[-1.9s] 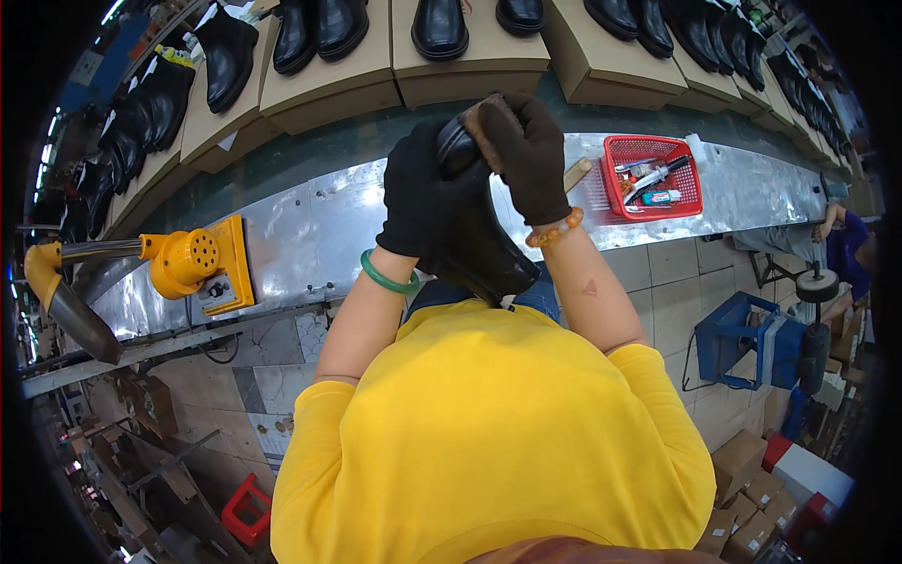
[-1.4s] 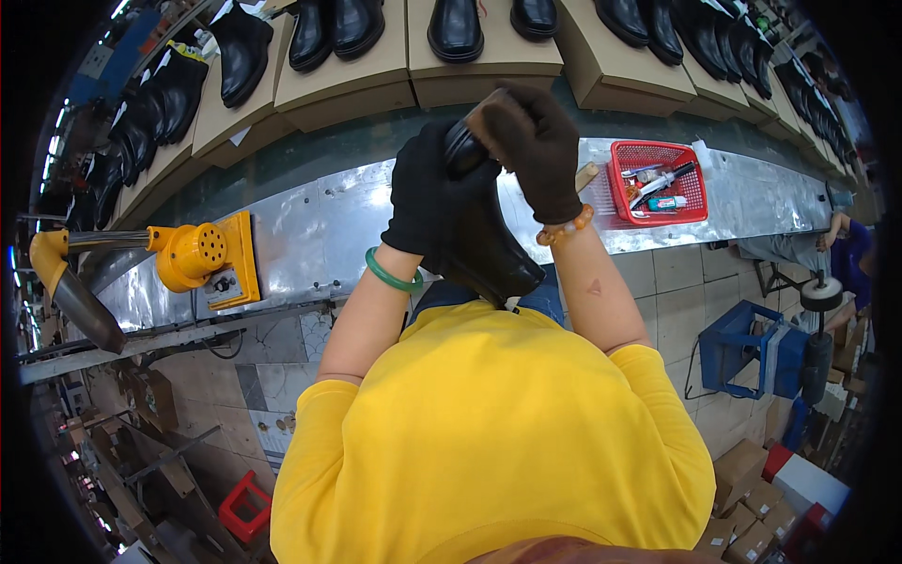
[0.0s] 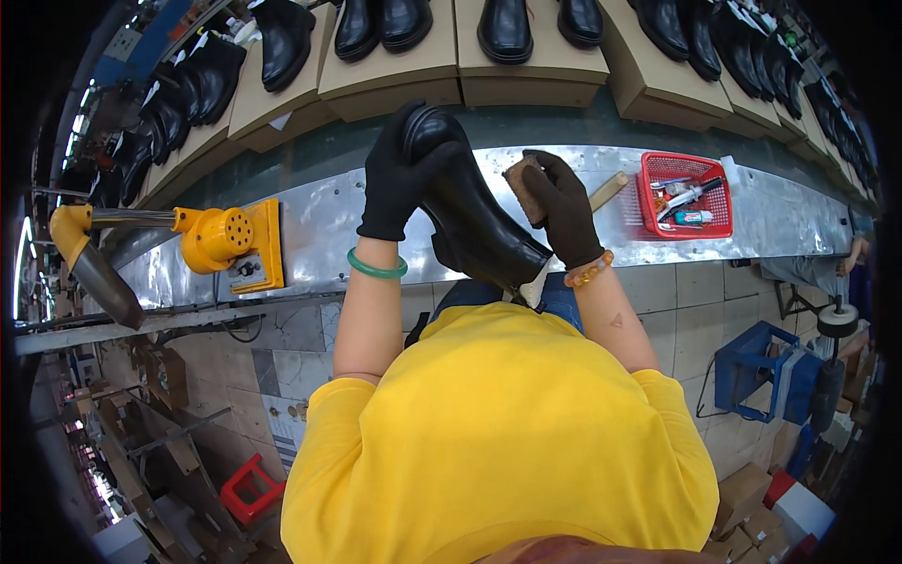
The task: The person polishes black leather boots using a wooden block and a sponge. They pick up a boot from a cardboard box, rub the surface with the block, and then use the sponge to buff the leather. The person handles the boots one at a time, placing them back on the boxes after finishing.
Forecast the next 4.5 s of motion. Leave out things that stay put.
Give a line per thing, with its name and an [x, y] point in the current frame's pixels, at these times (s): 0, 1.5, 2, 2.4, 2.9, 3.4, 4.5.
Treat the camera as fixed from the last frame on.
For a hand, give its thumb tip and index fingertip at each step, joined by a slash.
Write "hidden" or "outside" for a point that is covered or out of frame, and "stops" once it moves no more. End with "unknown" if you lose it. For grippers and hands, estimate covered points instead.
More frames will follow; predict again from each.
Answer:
black leather ankle boot: [472, 211] [496, 225] [503, 235] [502, 231] [500, 231] [503, 231] [469, 206]
brown rectangular sponge pad: [527, 189] [549, 180] [523, 184] [529, 169] [527, 168] [529, 167] [544, 199]
left hand: [452, 147]/[419, 104] [510, 157]/[477, 113] [527, 175]/[503, 122] [528, 169]/[502, 124] [526, 170]/[502, 124] [527, 169]/[503, 122] [461, 131]/[424, 106]
right hand: [528, 171]/[526, 157] [552, 158]/[539, 160] [506, 168]/[522, 151] [525, 145]/[534, 140] [530, 142]/[532, 141] [538, 140]/[539, 143] [542, 195]/[551, 175]

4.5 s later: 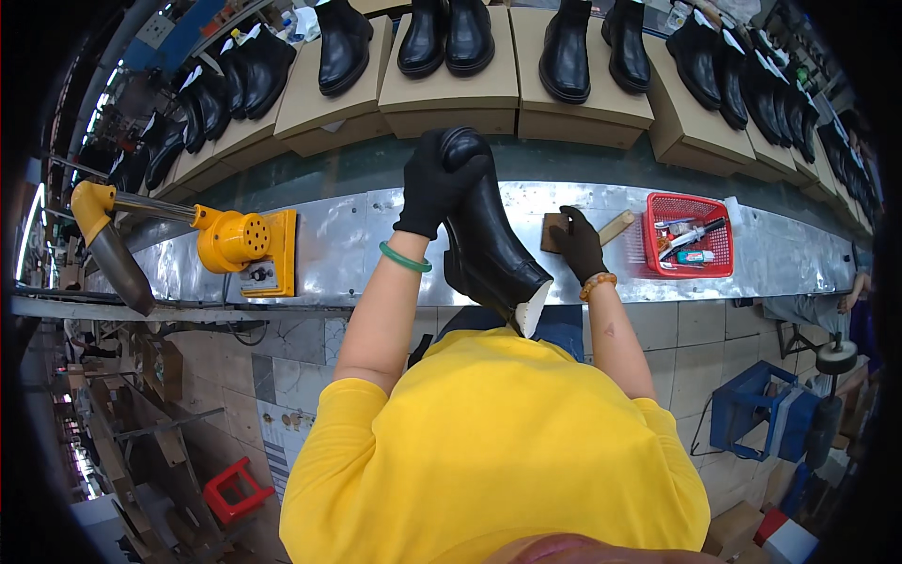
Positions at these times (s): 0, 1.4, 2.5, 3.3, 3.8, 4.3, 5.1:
black leather ankle boot: [486, 233] [517, 248] [496, 244] [392, 277] [379, 295] [363, 312] [288, 181]
brown rectangular sponge pad: [555, 233] [549, 177] [577, 223] [542, 231] stops
left hand: [485, 161]/[452, 135] [525, 218]/[504, 150] [497, 211]/[462, 146] [344, 261]/[324, 236] [345, 277]/[323, 256] [344, 294]/[333, 276] [260, 259]/[263, 245]
right hand: [553, 228]/[563, 210] [532, 169]/[556, 144] [574, 210]/[580, 193] [457, 455]/[424, 453] [414, 472]/[368, 469] [396, 459]/[358, 474] [543, 211]/[535, 196]

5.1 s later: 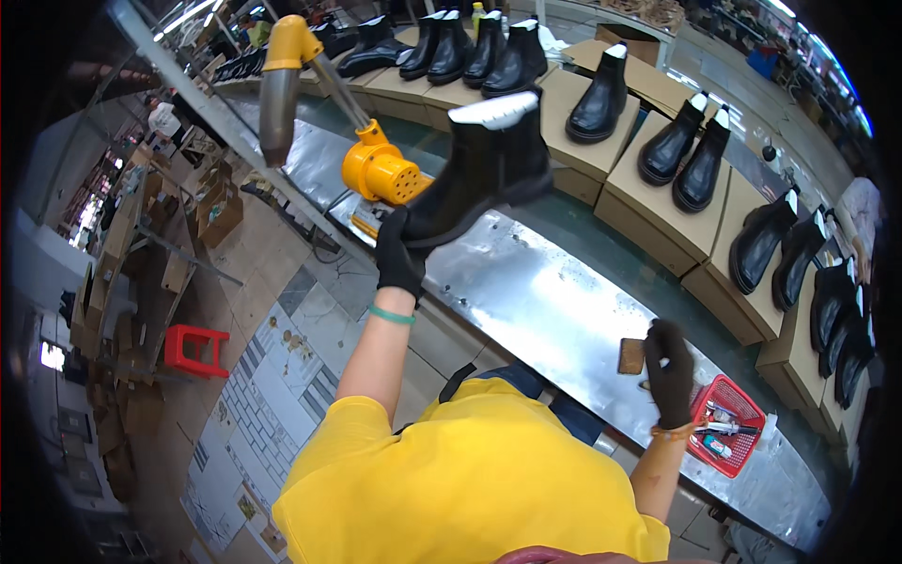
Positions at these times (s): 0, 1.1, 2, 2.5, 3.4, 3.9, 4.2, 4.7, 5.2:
black leather ankle boot: [479, 172] [544, 75] [602, 102] stops
left hand: [399, 211]/[408, 201] [530, 103]/[527, 107] [564, 247]/[554, 225] [569, 239]/[560, 222] [566, 239]/[558, 223] [561, 237]/[548, 223] stops
right hand: [651, 342]/[652, 327] [607, 391]/[606, 388] [608, 382]/[612, 376] [613, 378]/[623, 365] [610, 377]/[626, 356] [615, 378]/[628, 363] stops

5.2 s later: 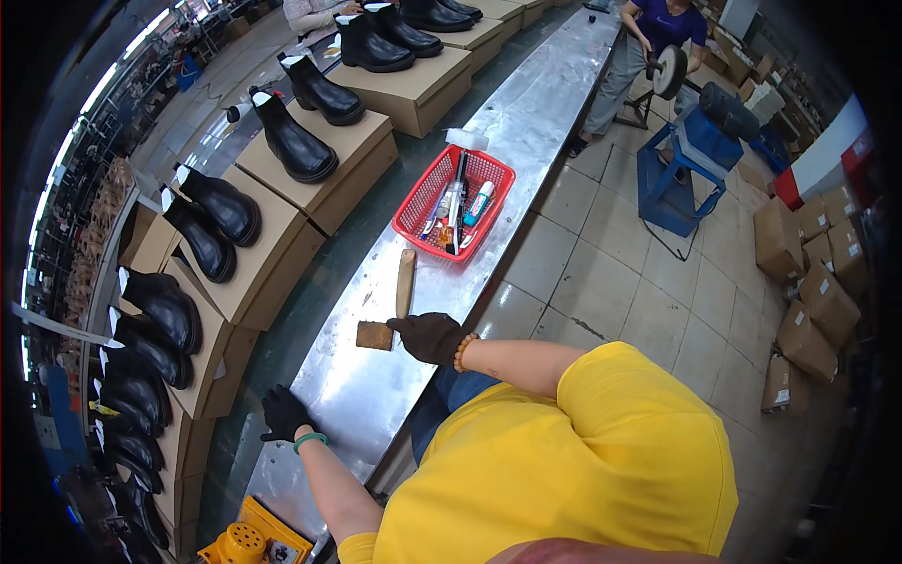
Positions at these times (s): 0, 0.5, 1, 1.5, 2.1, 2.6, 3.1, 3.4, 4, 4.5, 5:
left hand: [277, 386]/[271, 391] [277, 390]/[275, 396] [278, 391]/[272, 398] [278, 393]/[275, 398] [253, 423]/[238, 445] [274, 438]/[264, 444] stops

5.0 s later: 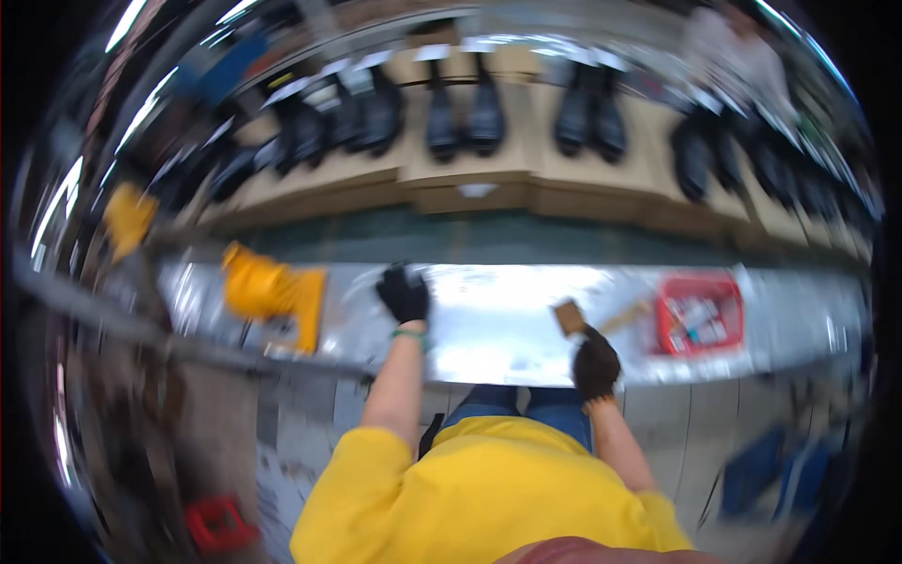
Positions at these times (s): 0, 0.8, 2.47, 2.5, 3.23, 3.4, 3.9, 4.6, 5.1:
tapered wooden stick: [624, 316] [624, 316] [629, 312] [629, 311] [642, 304] [647, 304] [648, 315] [696, 313] [700, 328]
left hand: [420, 274]/[408, 264] [442, 266]/[423, 257] [438, 267]/[419, 257] [438, 266]/[419, 257] [437, 266]/[419, 256] [437, 265]/[418, 256] [434, 265]/[415, 256] [442, 262]/[427, 254] [446, 260]/[427, 251]
right hand: [587, 344]/[586, 329] [607, 334]/[609, 321] [610, 323]/[622, 311] [612, 323]/[623, 311] [637, 315]/[643, 298] [637, 316]/[645, 300] [643, 313]/[653, 301] [652, 305]/[658, 308] [656, 313]/[661, 316]

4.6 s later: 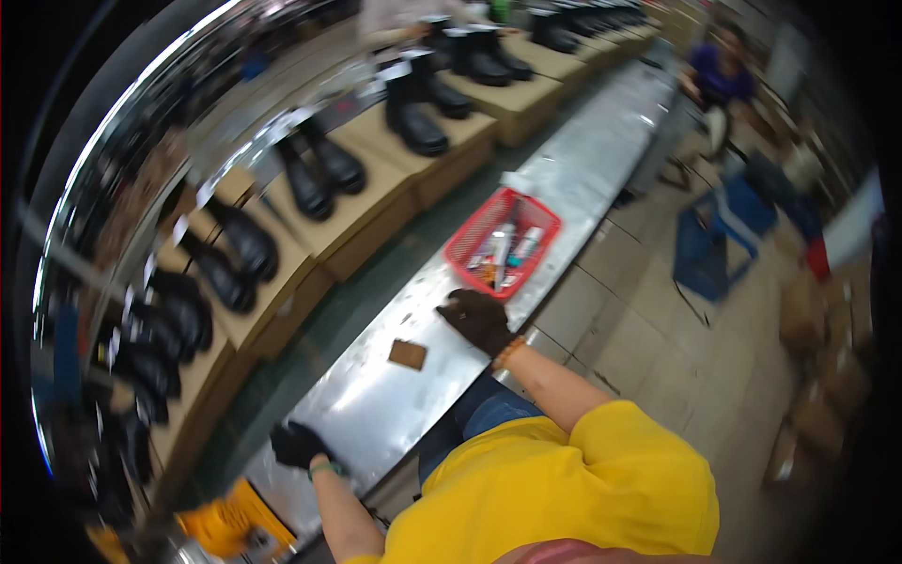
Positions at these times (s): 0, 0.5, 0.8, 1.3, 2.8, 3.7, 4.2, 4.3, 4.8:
tapered wooden stick: [454, 305] [464, 305] [451, 316] [445, 320] [448, 320] [459, 324] [461, 316] [468, 313] [457, 326]
right hand: [438, 313]/[449, 305] [450, 312]/[461, 305] [443, 323]/[450, 317] [443, 326]/[447, 319] [438, 329]/[434, 313] [446, 328]/[449, 317] [448, 325]/[455, 316] [446, 323]/[454, 315] [444, 335]/[448, 324]

